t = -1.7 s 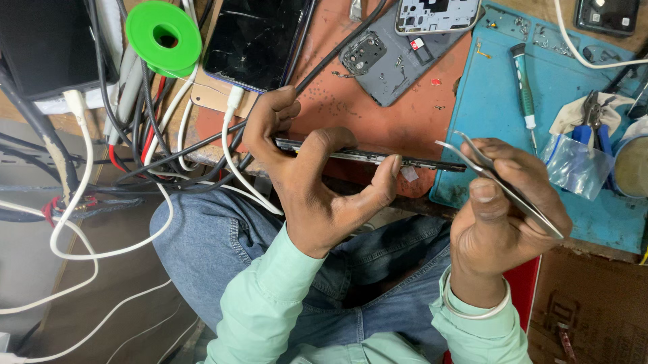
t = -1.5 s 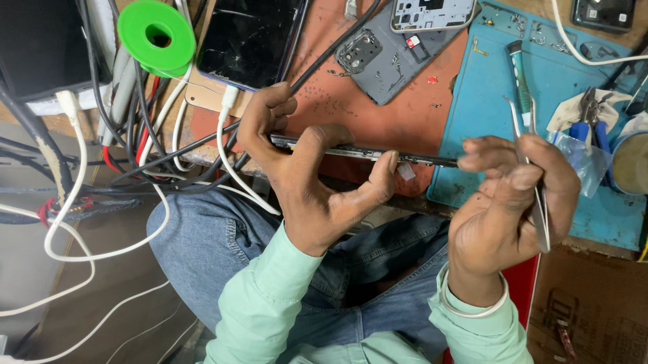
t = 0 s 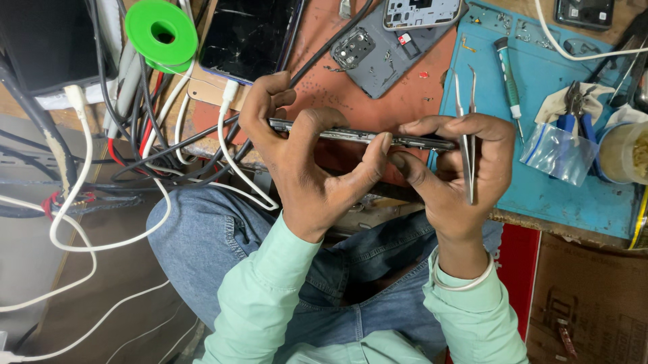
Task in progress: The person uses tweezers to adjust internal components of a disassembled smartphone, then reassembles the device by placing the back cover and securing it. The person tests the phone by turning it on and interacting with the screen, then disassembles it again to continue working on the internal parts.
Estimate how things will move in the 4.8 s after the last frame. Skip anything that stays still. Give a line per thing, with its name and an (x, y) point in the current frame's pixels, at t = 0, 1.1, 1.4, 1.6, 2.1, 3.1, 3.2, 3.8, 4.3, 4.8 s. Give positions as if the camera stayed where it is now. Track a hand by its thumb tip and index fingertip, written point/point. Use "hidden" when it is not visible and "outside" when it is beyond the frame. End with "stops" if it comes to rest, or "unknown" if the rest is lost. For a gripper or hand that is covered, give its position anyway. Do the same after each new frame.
opened smartphone with exposed battery: (362, 135) (421, 146) (413, 154) (395, 158) (418, 150) (381, 148) (379, 149) (375, 146) stops
curved metal tweezers: (468, 140) (547, 132) outside (551, 183) (526, 165) (474, 162) (455, 165) (452, 180) (432, 197) (426, 193)
left hand: (381, 138)/(335, 130) (383, 172)/(356, 145) (394, 181)/(360, 167) (384, 190)/(351, 161) (380, 158)/(299, 85) (357, 165)/(354, 139) (356, 165)/(353, 139) (351, 164)/(349, 137) stops
right hand: (397, 159)/(447, 132) (450, 149)/(515, 101) (537, 133)/(621, 84) (481, 188)/(529, 142) (450, 170)/(501, 147) (401, 161)/(445, 151) (389, 164)/(432, 161) (450, 190)/(440, 136) (389, 187)/(405, 175) (380, 180)/(398, 166)

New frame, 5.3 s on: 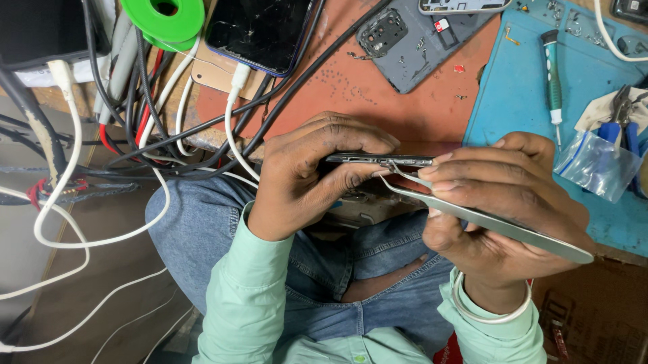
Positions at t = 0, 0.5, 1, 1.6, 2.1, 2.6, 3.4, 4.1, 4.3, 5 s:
curved metal tweezers: (484, 218) (490, 217) (489, 216) (491, 215) (495, 217) (491, 219) (489, 218) (520, 201) (505, 206) (498, 203)
right hand: (428, 199)/(445, 183) (430, 201)/(445, 183) (424, 206)/(445, 176) (421, 216)/(445, 178) (425, 221)/(449, 178) (426, 210)/(446, 183) (425, 209)/(443, 183) (486, 181)/(494, 159) (466, 188)/(486, 160) (428, 187)/(449, 168)

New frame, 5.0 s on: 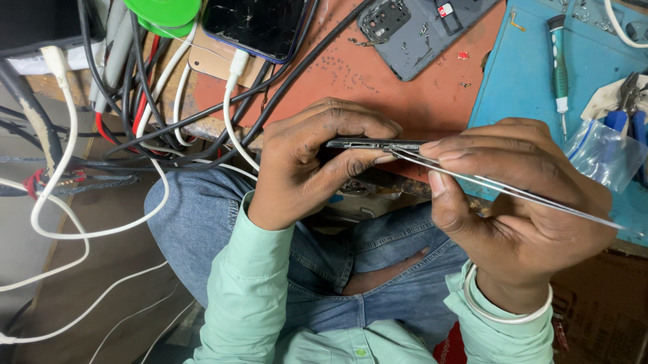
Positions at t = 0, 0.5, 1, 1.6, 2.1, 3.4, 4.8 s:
opened smartphone with exposed battery: (411, 147) (411, 146) (411, 147) (410, 147) (410, 148) (424, 145) (416, 146)
curved metal tweezers: (504, 188) (513, 185) (516, 186) (515, 186) (514, 186) (559, 201) (490, 170)
right hand: (431, 172)/(453, 153) (430, 166)/(452, 152) (430, 168)/(453, 152) (431, 167)/(460, 148) (431, 166)/(453, 154) (535, 205)/(568, 161) (416, 157)/(468, 151)

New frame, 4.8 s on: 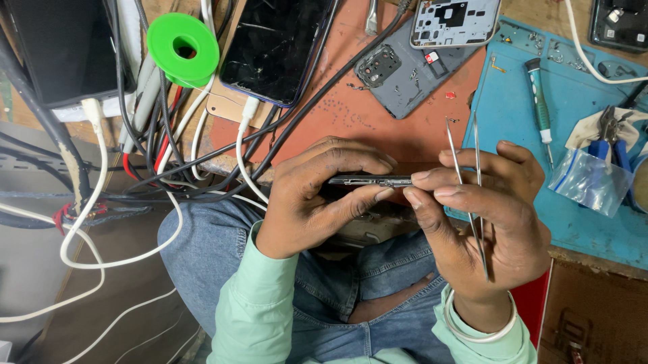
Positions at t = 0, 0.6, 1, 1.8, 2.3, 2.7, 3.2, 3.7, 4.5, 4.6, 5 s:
curved metal tweezers: (471, 202) (472, 201) (470, 203) (467, 200) (466, 203) (467, 202) (487, 211) (462, 215) (483, 221) (481, 228) (467, 232)
left hand: (384, 198)/(380, 167) (388, 189)/(381, 165) (389, 182)/(381, 164) (362, 184)/(378, 161) (388, 179)/(381, 165) stops
right hand: (408, 190)/(450, 187) (411, 189)/(450, 188) (415, 187)/(450, 188) (417, 186)/(447, 188) (416, 191)/(446, 191) (418, 191)/(450, 188) (444, 208)/(467, 200) (436, 209)/(455, 207) (468, 220)/(484, 197) (460, 217)/(475, 202) (442, 223)/(458, 210)

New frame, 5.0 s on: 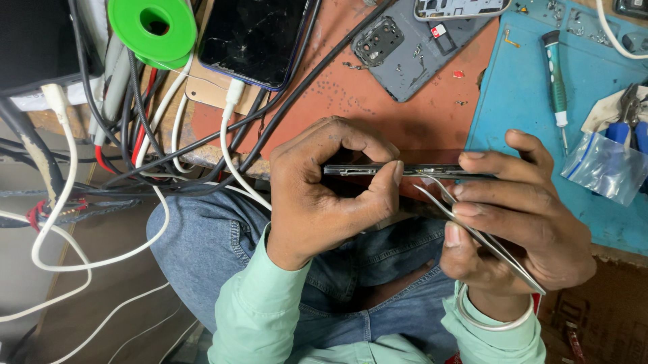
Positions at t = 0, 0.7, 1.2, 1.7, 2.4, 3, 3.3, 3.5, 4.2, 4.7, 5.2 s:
opened smartphone with exposed battery: (410, 171) (410, 171) (412, 171) (413, 170) (419, 158) (430, 152) (430, 157) (430, 160) (418, 170) stops
curved metal tweezers: (480, 235) (478, 233) (477, 234) (480, 233) (494, 213) (573, 202) (568, 159) (566, 163) (558, 172) (556, 181) (556, 180)
left hand: (395, 171)/(377, 164) (396, 171)/(378, 164) (396, 171)/(378, 164) (395, 171)/(380, 164) (397, 181)/(374, 141) (390, 166)/(368, 146) (387, 168)/(364, 152) (387, 171)/(359, 151) (392, 182)/(384, 161) (391, 181)/(378, 166) (392, 176)/(384, 171)
right hand: (452, 223)/(470, 209) (447, 219)/(464, 208) (446, 222)/(459, 214) (452, 218)/(463, 211) (463, 205)/(488, 187) (470, 177)/(524, 172) (463, 165)/(535, 163) (470, 166)/(539, 163) (467, 181)/(526, 177) (468, 182)/(503, 176) (463, 176)/(509, 175)

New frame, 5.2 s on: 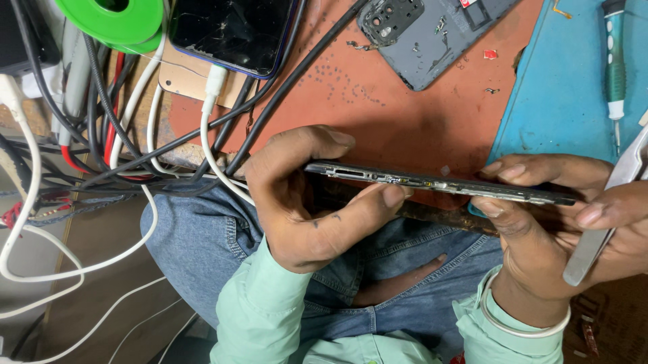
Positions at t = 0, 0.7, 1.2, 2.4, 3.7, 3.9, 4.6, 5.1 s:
opened smartphone with exposed battery: (439, 184) (435, 181) (435, 179) (427, 178) (432, 177) (432, 175) (429, 178) (429, 182)
curved metal tweezers: (614, 197) (543, 226) (492, 248) (485, 257) (502, 253) (499, 249) (495, 251) (492, 253)
left hand: (402, 191)/(391, 193) (398, 192)/(365, 152) (393, 195)/(404, 169) (401, 201)/(401, 172) (392, 203)/(416, 175) (392, 202)/(416, 175) (400, 192)/(383, 180) (400, 202)/(400, 192)
right hand: (489, 184)/(549, 187) (598, 264)/(607, 202) (456, 244)/(503, 226) (446, 234)/(474, 242) (468, 240)/(511, 242) (468, 234)/(505, 228) (460, 237)/(492, 227) (459, 241)/(491, 231)

